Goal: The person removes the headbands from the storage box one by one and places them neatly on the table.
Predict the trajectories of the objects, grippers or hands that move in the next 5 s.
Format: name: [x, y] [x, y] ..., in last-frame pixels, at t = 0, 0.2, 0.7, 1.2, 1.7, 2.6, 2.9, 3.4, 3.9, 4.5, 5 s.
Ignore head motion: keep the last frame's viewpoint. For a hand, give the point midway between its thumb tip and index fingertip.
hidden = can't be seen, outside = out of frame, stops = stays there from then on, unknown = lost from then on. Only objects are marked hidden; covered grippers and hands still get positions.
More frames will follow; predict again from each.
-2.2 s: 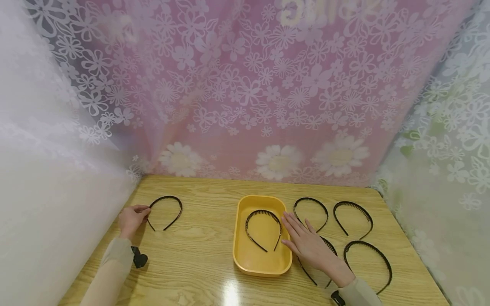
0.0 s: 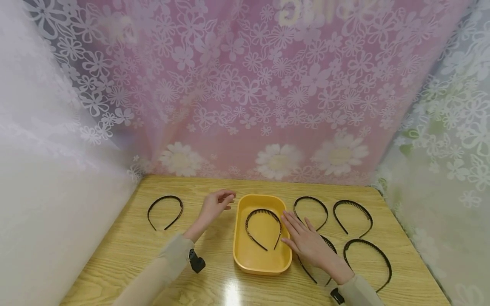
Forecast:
black toothed headband: [263, 227] [263, 227] [263, 227] [263, 227] [263, 227] [264, 244] [264, 245] [264, 243] [263, 241] [259, 228] [257, 224]
left hand: [240, 195] [247, 196] [259, 201] [263, 204] [263, 214] [264, 226] [265, 225] [266, 224] [264, 220] [257, 208] [254, 203]

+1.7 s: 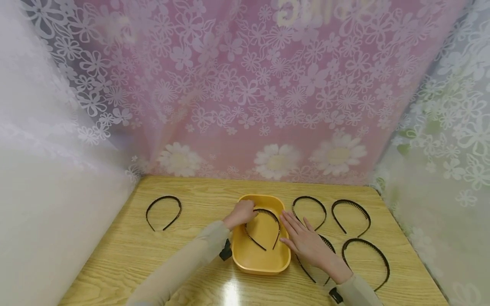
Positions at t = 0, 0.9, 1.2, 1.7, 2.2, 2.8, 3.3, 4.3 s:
black toothed headband: [263, 227] [263, 244] [263, 244] [262, 243] [262, 241] [257, 228] [255, 223] [229, 208]
left hand: [261, 213] [262, 226] [264, 225] [265, 224] [262, 220] [256, 208] [253, 203] [225, 191]

